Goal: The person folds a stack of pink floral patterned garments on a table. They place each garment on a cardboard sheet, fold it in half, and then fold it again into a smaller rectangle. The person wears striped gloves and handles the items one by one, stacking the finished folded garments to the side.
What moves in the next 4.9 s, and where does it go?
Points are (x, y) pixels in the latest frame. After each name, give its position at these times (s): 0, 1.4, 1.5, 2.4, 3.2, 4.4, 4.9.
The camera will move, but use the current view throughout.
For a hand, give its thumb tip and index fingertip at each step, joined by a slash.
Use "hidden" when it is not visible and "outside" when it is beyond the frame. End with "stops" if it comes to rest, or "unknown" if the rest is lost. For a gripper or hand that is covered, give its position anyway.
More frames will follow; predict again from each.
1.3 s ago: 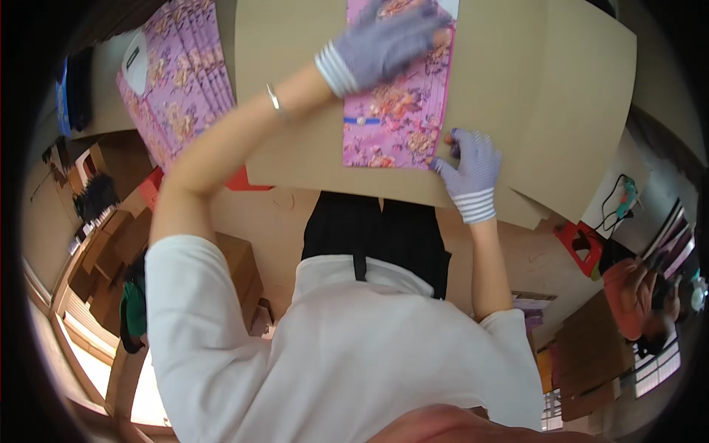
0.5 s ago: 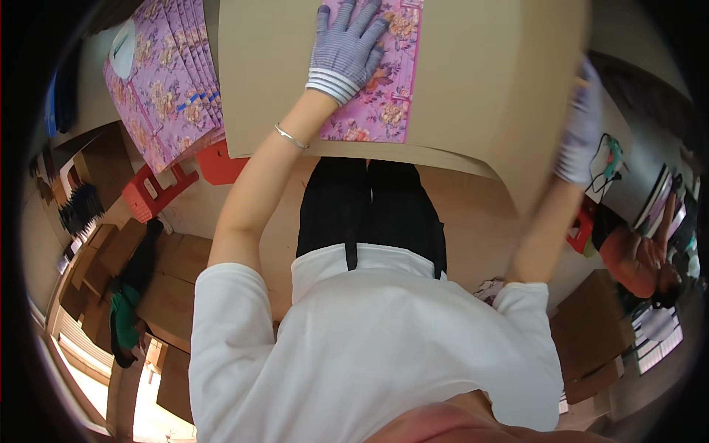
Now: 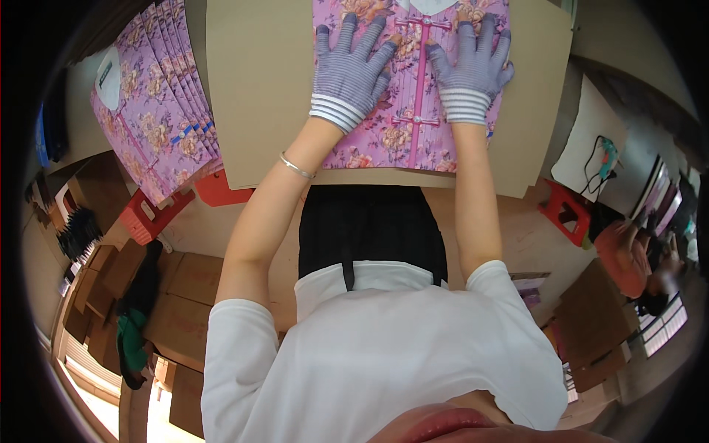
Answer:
pink floral paper garment with cardboard backing: (414, 66) (412, 49) (412, 50) (420, 45) (414, 100) (223, 113) (151, 100)
pink floral paper garment with cardboard backing: (271, 89) (271, 89) (271, 89) (271, 89) (271, 89) (271, 89) (401, 60)
left hand: (381, 68)/(393, 39) (384, 74)/(393, 47) (383, 75)/(393, 47) (376, 90)/(395, 63) (359, 107)/(383, 82) (177, 173)/(160, 165) (204, 99)/(192, 76)
right hand: (427, 47)/(462, 24) (418, 39)/(448, 17) (418, 38)/(448, 17) (442, 6)/outside (453, 200)/(445, 197) (325, 158)/(314, 110) (565, 116)/(579, 116)

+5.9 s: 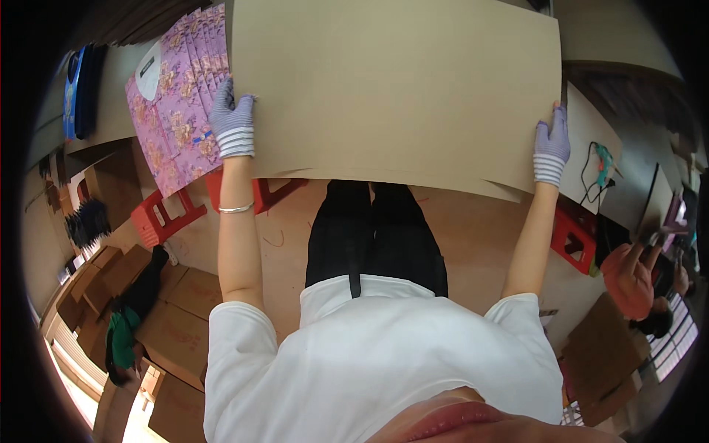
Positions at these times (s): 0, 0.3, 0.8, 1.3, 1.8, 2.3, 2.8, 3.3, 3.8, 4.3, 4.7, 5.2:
pink floral paper garment with cardboard backing: (399, 83) (402, 83) (402, 62) (374, 79) (387, 60) (411, 82) (389, 90) (409, 86) (407, 89) (406, 78) (415, 83) (418, 79)
left hand: (248, 94)/(233, 77) (233, 103)/(225, 90) (223, 111)/(218, 95) (375, 80)/(355, 41) (227, 102)/(225, 72) (272, 99)/(257, 44) (338, 73)/(322, 27) (386, 76)/(374, 38) (373, 65)/(357, 28) (233, 70)/(249, 37) (274, 90)/(259, 67) (310, 121)/(294, 83)
right hand: (545, 121)/(559, 99) (554, 123)/(575, 104) (563, 119)/(572, 108) (427, 91)/(442, 74) (564, 103)/(560, 84) (589, 96)/(569, 62) (439, 68)/(456, 46) (441, 71)/(450, 48) (481, 79)/(487, 55) (575, 142)/(567, 115) (527, 98)/(536, 72) outside

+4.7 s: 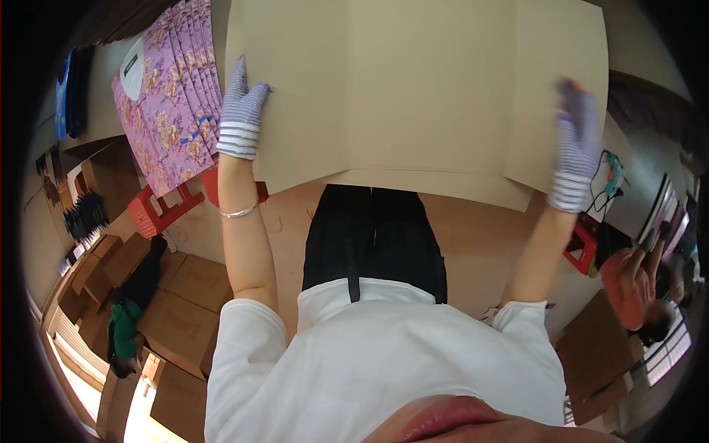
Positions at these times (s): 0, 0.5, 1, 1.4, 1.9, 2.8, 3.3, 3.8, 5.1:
pink floral paper garment with cardboard backing: (427, 78) (423, 69) (415, 87) (444, 114) (441, 110) (444, 103) (441, 97) (445, 111) (452, 64)
left hand: (266, 82)/(251, 56) (306, 118)/(290, 74) (293, 116)/(270, 73) (416, 65)/(372, 11) (411, 88)/(408, 33) (374, 120)/(363, 71) (373, 171)/(386, 159) (379, 170)/(396, 153) (390, 147)/(398, 139)
right hand: (553, 109)/(565, 81) outside (407, 215)/(401, 190) (398, 160)/(403, 109) (435, 104)/(432, 84) (444, 110)/(459, 103) (447, 111)/(462, 101) (449, 112)/(461, 103) (442, 120)/(467, 97)

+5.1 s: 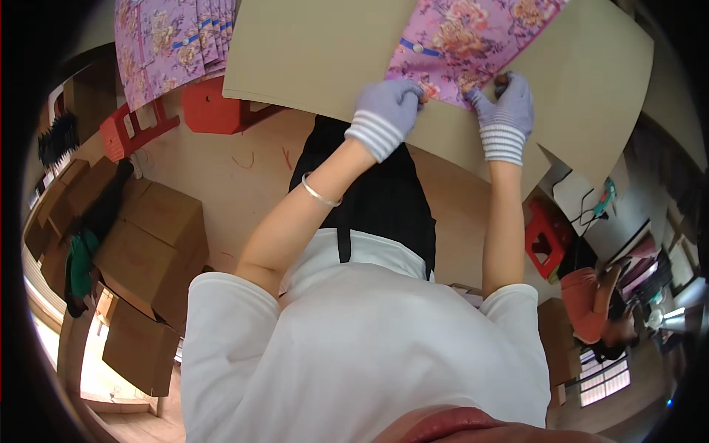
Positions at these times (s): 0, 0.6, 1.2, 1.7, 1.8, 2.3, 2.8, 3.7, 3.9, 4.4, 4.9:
pink floral paper garment with cardboard backing: (498, 39) (488, 24) (503, 10) (466, 30) (467, 28) (472, 41) (470, 55) (472, 30) (471, 27) (474, 4) outside
left hand: (409, 97)/(418, 92) outside (398, 128)/(410, 127) (384, 25)/(405, 22) outside outside (417, 36)/(434, 9) (423, 38)/(448, 15) (428, 43)/(452, 22) outside (451, 0)/outside
right hand: (466, 88)/(499, 75) (468, 102)/(501, 89) (466, 97)/(494, 86) (439, 138)/(460, 127) (441, 137)/(461, 127) (436, 131)/(457, 123) (616, 149)/(619, 148) (480, 45)/(511, 28) (480, 29)/(509, 13) (484, 5)/outside (482, 9)/outside

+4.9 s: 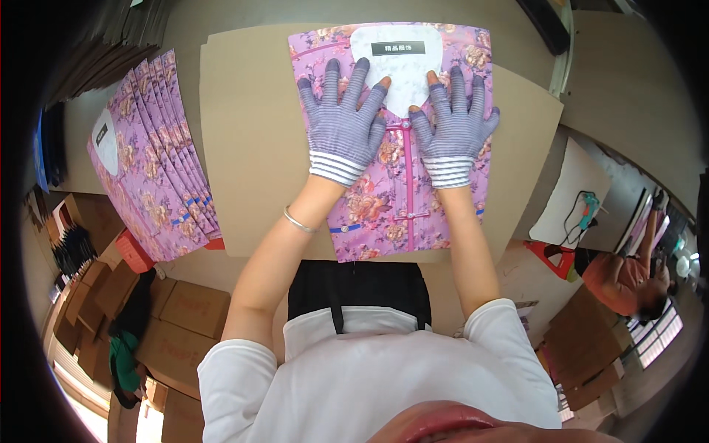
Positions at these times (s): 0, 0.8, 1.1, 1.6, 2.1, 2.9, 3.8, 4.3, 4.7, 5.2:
pink floral paper garment with cardboard backing: (397, 142) (400, 155) (395, 157) (379, 182) (389, 182) (144, 167) (133, 177) stops
pink floral paper garment with cardboard backing: (260, 138) (260, 138) (260, 138) (260, 138) (260, 138) (260, 138) (401, 140) (422, 140) (397, 163) (390, 150)
left hand: (381, 117)/(389, 81) (381, 118)/(402, 89) (382, 114)/(397, 87) (373, 164)/(396, 145) (336, 158)/(337, 129) (127, 223)/(116, 214) (283, 187)/(277, 157) (218, 161)/(202, 148) (231, 207)/(210, 175) (358, 202)/(346, 158)
right hand: (413, 108)/(433, 75) (435, 29)/outside (431, 233)/(434, 203) (439, 232)/(428, 237) (541, 107)/(530, 100) (350, 232)/(345, 205) (531, 180)/(546, 176) (574, 238)/(576, 228) (553, 209)/(568, 187) (430, 179)/(446, 149)

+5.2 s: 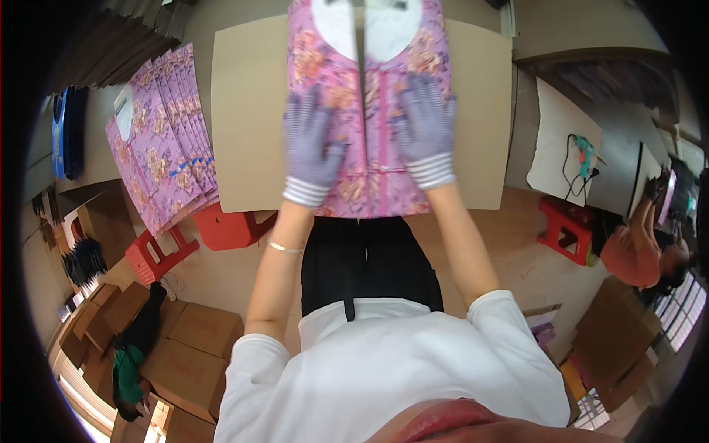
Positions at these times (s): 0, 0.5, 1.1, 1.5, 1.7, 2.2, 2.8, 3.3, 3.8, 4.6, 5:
pink floral paper garment with cardboard backing: (369, 105) (370, 95) (369, 99) (357, 138) (372, 139) (370, 149) (368, 145) (361, 95) (356, 73) (364, 95) (377, 103)
left hand: (337, 133)/(324, 96) (364, 127)/(349, 89) (241, 112)/(225, 87) (353, 96)/(340, 53) (379, 116)/(373, 75) (357, 163)/(354, 120) (360, 164)/(353, 121) (357, 172)/(363, 136) (352, 34)/outside (358, 146)/(365, 115) (348, 101)/(347, 76)
right hand: (401, 110)/(409, 82) (392, 112)/(408, 81) (533, 127)/(544, 106) (397, 158)/(395, 145) (383, 150)/(386, 139) (386, 145)/(391, 138) (389, 148)/(394, 135) (382, 166)/(394, 142) (383, 176)/(394, 152) (381, 162)/(392, 143) (539, 121)/(553, 113)

